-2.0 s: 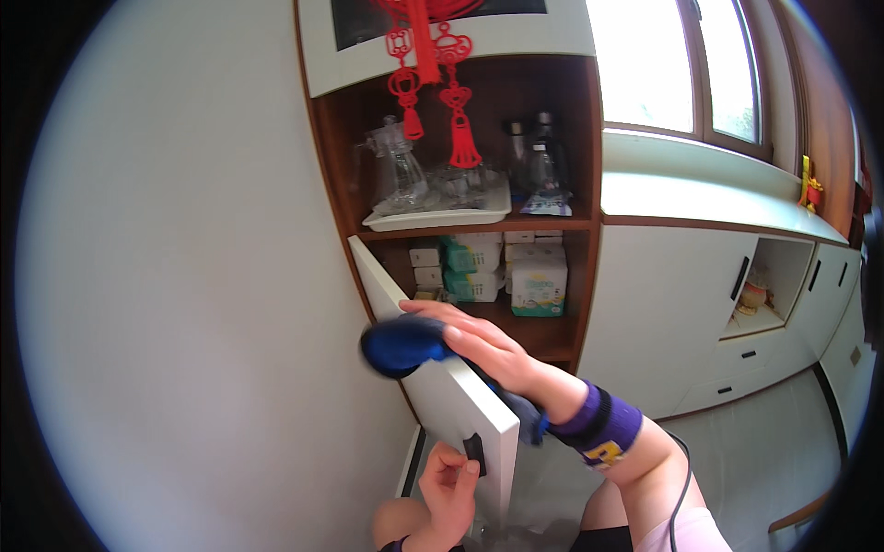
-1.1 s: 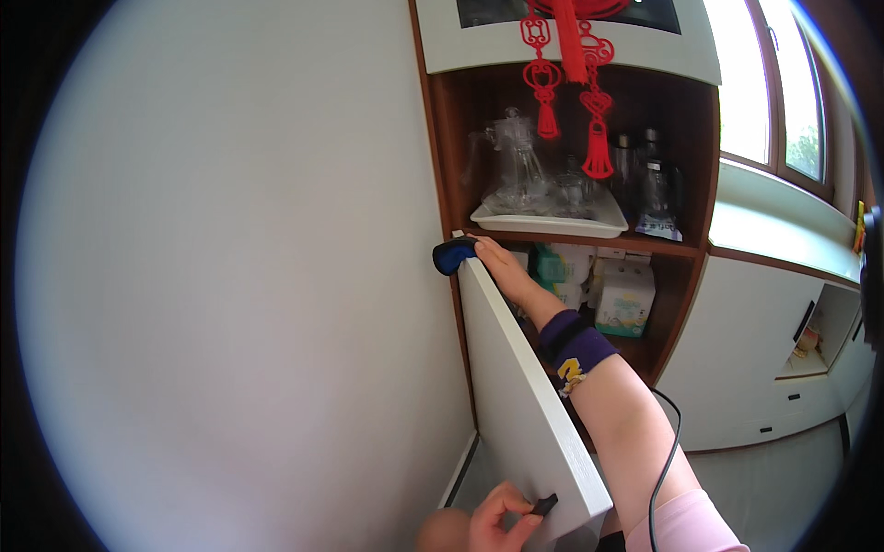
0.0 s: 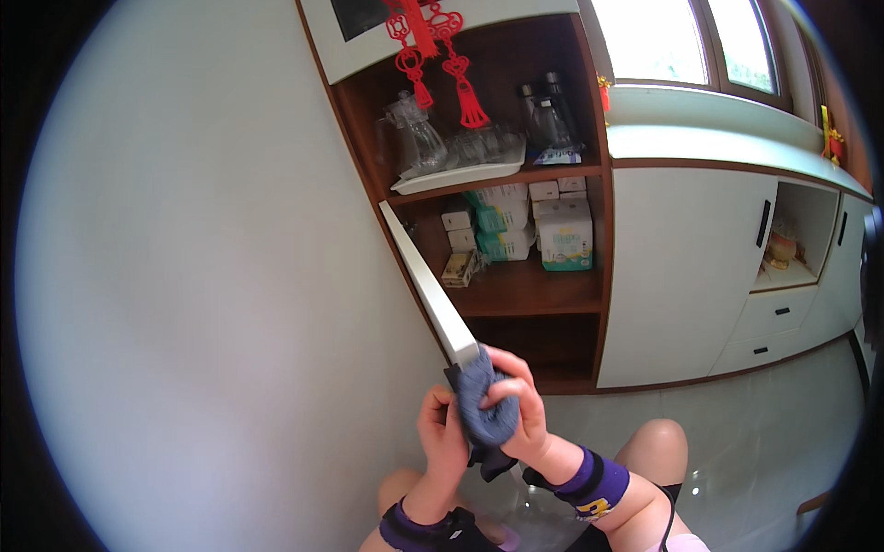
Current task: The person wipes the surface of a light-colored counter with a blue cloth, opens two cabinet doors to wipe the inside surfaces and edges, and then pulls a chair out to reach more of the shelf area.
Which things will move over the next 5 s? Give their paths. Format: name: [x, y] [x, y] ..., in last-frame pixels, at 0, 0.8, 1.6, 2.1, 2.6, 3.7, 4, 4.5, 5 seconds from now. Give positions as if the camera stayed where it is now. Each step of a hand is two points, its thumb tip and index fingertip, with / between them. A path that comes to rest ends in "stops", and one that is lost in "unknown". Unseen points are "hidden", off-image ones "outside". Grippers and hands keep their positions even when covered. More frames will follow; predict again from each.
blue and gray cloth: [483, 407] [506, 444] [433, 449] [440, 412] [385, 313] [366, 297] [401, 433] [417, 431] [403, 420]
solid white cabinet door: [435, 310] [429, 350] [400, 364] [375, 359] [365, 367] [380, 349] [389, 343] stops
left hand: [454, 397]/[459, 403] [411, 419]/[415, 400] [373, 476]/[371, 440] [368, 473]/[354, 446] [373, 473]/[358, 445] [390, 478]/[374, 454] [373, 466]/[369, 436] [381, 467]/[381, 438] [388, 464]/[385, 438]
right hand: [496, 404]/[482, 394] [491, 463]/[485, 440] [423, 481]/[411, 457] [422, 432]/[419, 428] [379, 341]/[368, 332] [356, 337]/[349, 310] [375, 474]/[364, 425] [390, 467]/[378, 421] [384, 461]/[371, 420]

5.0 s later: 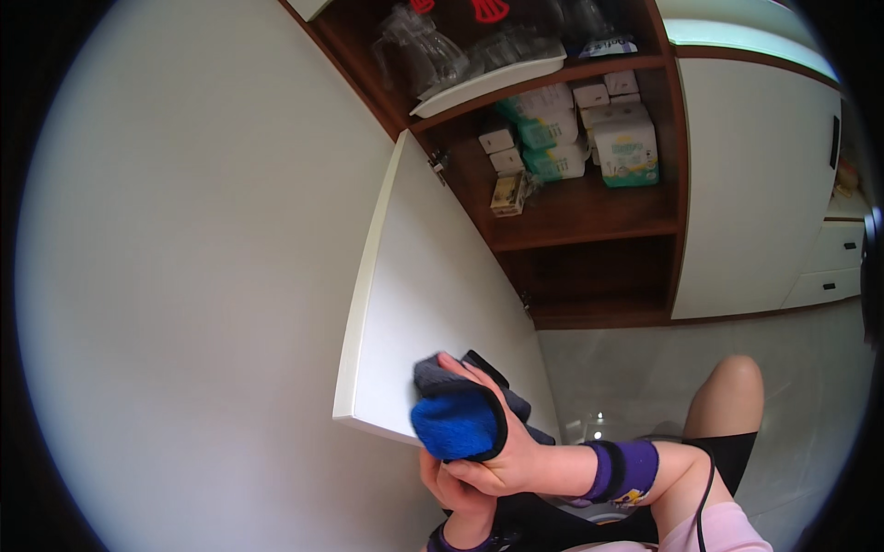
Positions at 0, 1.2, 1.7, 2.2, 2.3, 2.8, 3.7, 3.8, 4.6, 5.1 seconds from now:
blue and gray cloth: [459, 415] [432, 407] [427, 398] [459, 224] [481, 252] [492, 423] [559, 417] [559, 407] [566, 409] [578, 440]
solid white cabinet door: [435, 297] [430, 290] [433, 298] [422, 334] [433, 336] [437, 328] [453, 341] [463, 319] [493, 302] [490, 321]
left hand: [446, 458]/[441, 423] [446, 462]/[438, 414] [444, 458]/[442, 420] [463, 468]/[440, 453] [468, 468]/[447, 451] [406, 485]/[413, 447] [463, 479]/[461, 438] [475, 447]/[474, 403] [472, 426]/[492, 385] [466, 441]/[478, 397]
right hand: [437, 470]/[416, 420] [428, 470]/[404, 412] [424, 462]/[393, 393] [443, 224]/[441, 227] [471, 245]/[465, 252] [476, 449]/[471, 427] [553, 416]/[537, 423] [569, 399]/[550, 417] [536, 440]/[554, 389] [563, 458]/[572, 433]

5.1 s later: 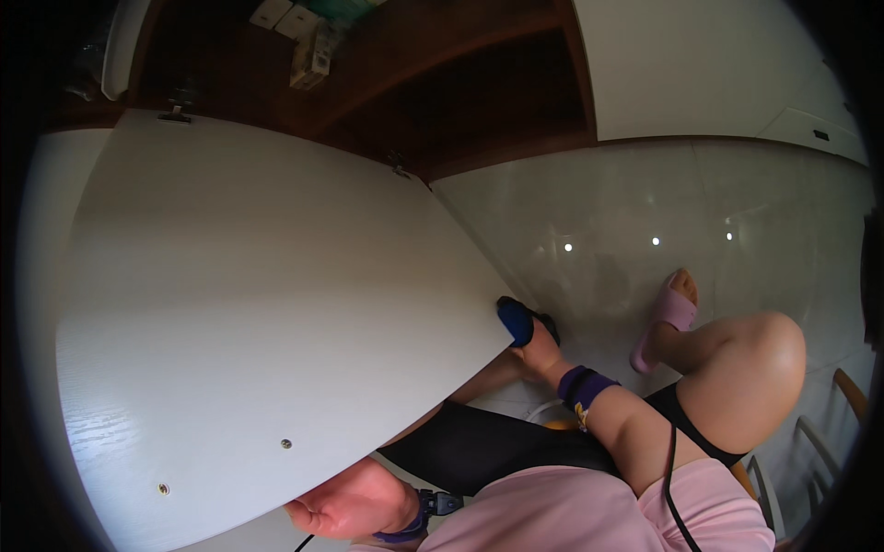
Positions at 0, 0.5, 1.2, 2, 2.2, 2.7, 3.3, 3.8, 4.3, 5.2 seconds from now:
blue and gray cloth: [518, 322] [562, 315] [546, 348] [521, 439] [475, 434] outside [559, 494] [546, 319] [390, 362] [263, 138]
solid white cabinet door: [269, 304] [279, 298] [208, 197] [174, 234] [174, 234] [163, 218] [154, 239] [151, 209] [184, 180] [240, 140]
left hand: [287, 503]/[266, 462] [320, 502]/[289, 451] [479, 450]/[328, 349] [500, 432]/[417, 419] [478, 424]/[400, 392] unknown
right hand: [506, 348]/[508, 315] [551, 309]/[561, 312] [551, 337]/[539, 333] [675, 487]/[646, 437] [855, 329]/[789, 168] [666, 386]/[606, 227] [688, 445]/[632, 247] [741, 385]/[638, 156] [633, 332]/[602, 190] [668, 268]/[622, 133]

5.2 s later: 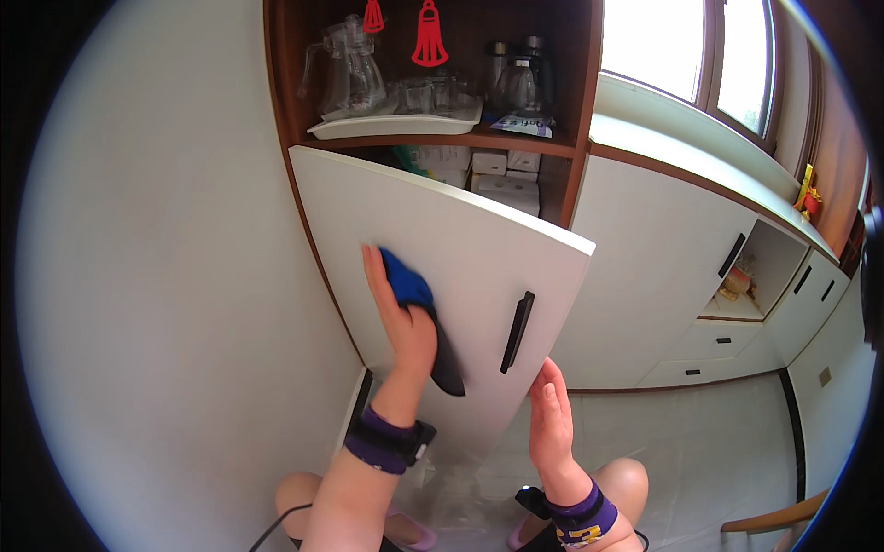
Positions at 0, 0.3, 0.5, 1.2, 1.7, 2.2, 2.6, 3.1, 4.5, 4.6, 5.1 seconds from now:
blue and gray cloth: [413, 293] [490, 408] [511, 442] [494, 444] [469, 311] [472, 297] [460, 377] [473, 343] [483, 475] [497, 480] [501, 473]
solid white cabinet door: [442, 297] [429, 294] [427, 297] [405, 310] [414, 306] [420, 296] [422, 294] [429, 304] [438, 329] [441, 326] [409, 321]
left hand: [403, 308]/[378, 247] [487, 416]/[465, 378] [513, 445]/[478, 408] [495, 441]/[451, 428] [473, 336]/[469, 313] [470, 320]/[471, 293] [472, 390]/[454, 374] [466, 371]/[479, 339] [483, 485]/[479, 453] [494, 488]/[490, 456] [507, 492]/[481, 447]
right hand: [547, 386]/[539, 354] [550, 387]/[541, 353] [556, 401]/[549, 352] [554, 472]/[527, 403] [544, 451]/[506, 428] [546, 439]/[515, 431] [558, 423]/[525, 422] [568, 414]/[525, 420] [554, 425]/[537, 417] [549, 427]/[537, 416] [495, 529]/[496, 430]

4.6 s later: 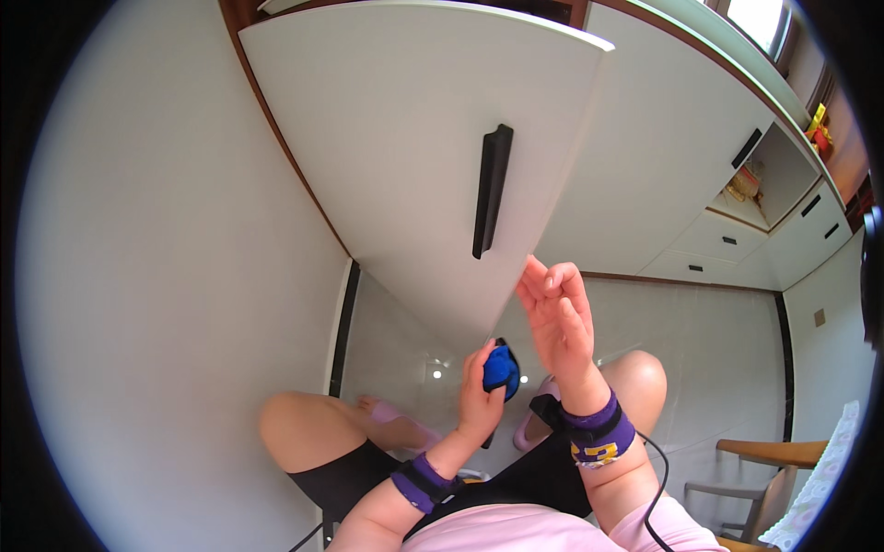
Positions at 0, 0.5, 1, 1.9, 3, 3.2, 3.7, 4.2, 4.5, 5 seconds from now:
blue and gray cloth: [500, 371] [511, 362] [465, 324] [398, 372] [514, 251] [532, 232] [474, 352] [471, 338] [460, 366] [468, 359]
solid white cabinet door: [421, 166] [608, 137] [291, 219] [284, 233] [365, 103] [372, 116] [426, 134] [379, 182] [334, 243] [419, 156]
left hand: [497, 381]/[491, 343] [519, 388]/[484, 328] [357, 448]/[283, 372] [353, 430]/[315, 349] [430, 279]/[440, 270] [436, 268]/[451, 265] [434, 270]/[451, 274] [407, 286]/[417, 253] [368, 298]/[379, 256] [462, 205]/[475, 189]
right hand: [567, 300]/[549, 287] [509, 437]/[501, 305] [466, 319]/[485, 225] [379, 377]/[370, 307] [495, 267]/[568, 161] [501, 243]/[557, 156] [466, 354]/[478, 322] [452, 339]/[470, 305] [456, 374]/[460, 349] [463, 363]/[469, 363]

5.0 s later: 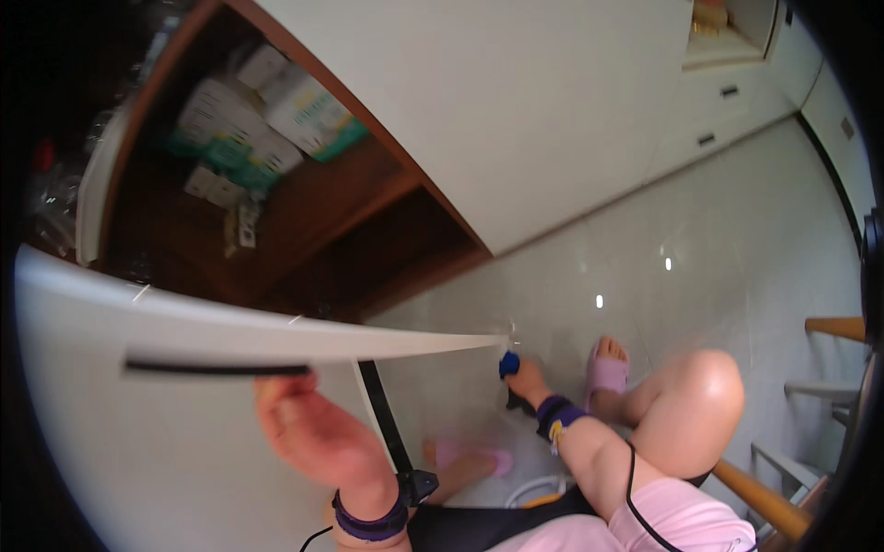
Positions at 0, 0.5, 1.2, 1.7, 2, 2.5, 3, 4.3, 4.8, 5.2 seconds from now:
blue and gray cloth: [510, 368] [502, 350] [450, 323] [212, 181] hidden hidden hidden hidden hidden hidden
solid white cabinet door: [235, 359] [194, 218] [225, 241] [46, 184] stops
left hand: [284, 407]/[292, 368] [365, 256]/[340, 209] [384, 299]/[366, 252] [171, 100]/[217, 61] unknown
right hand: [505, 375]/[513, 370] [473, 357]/[452, 345] [440, 399]/[401, 384] [200, 345]/[199, 221] unknown

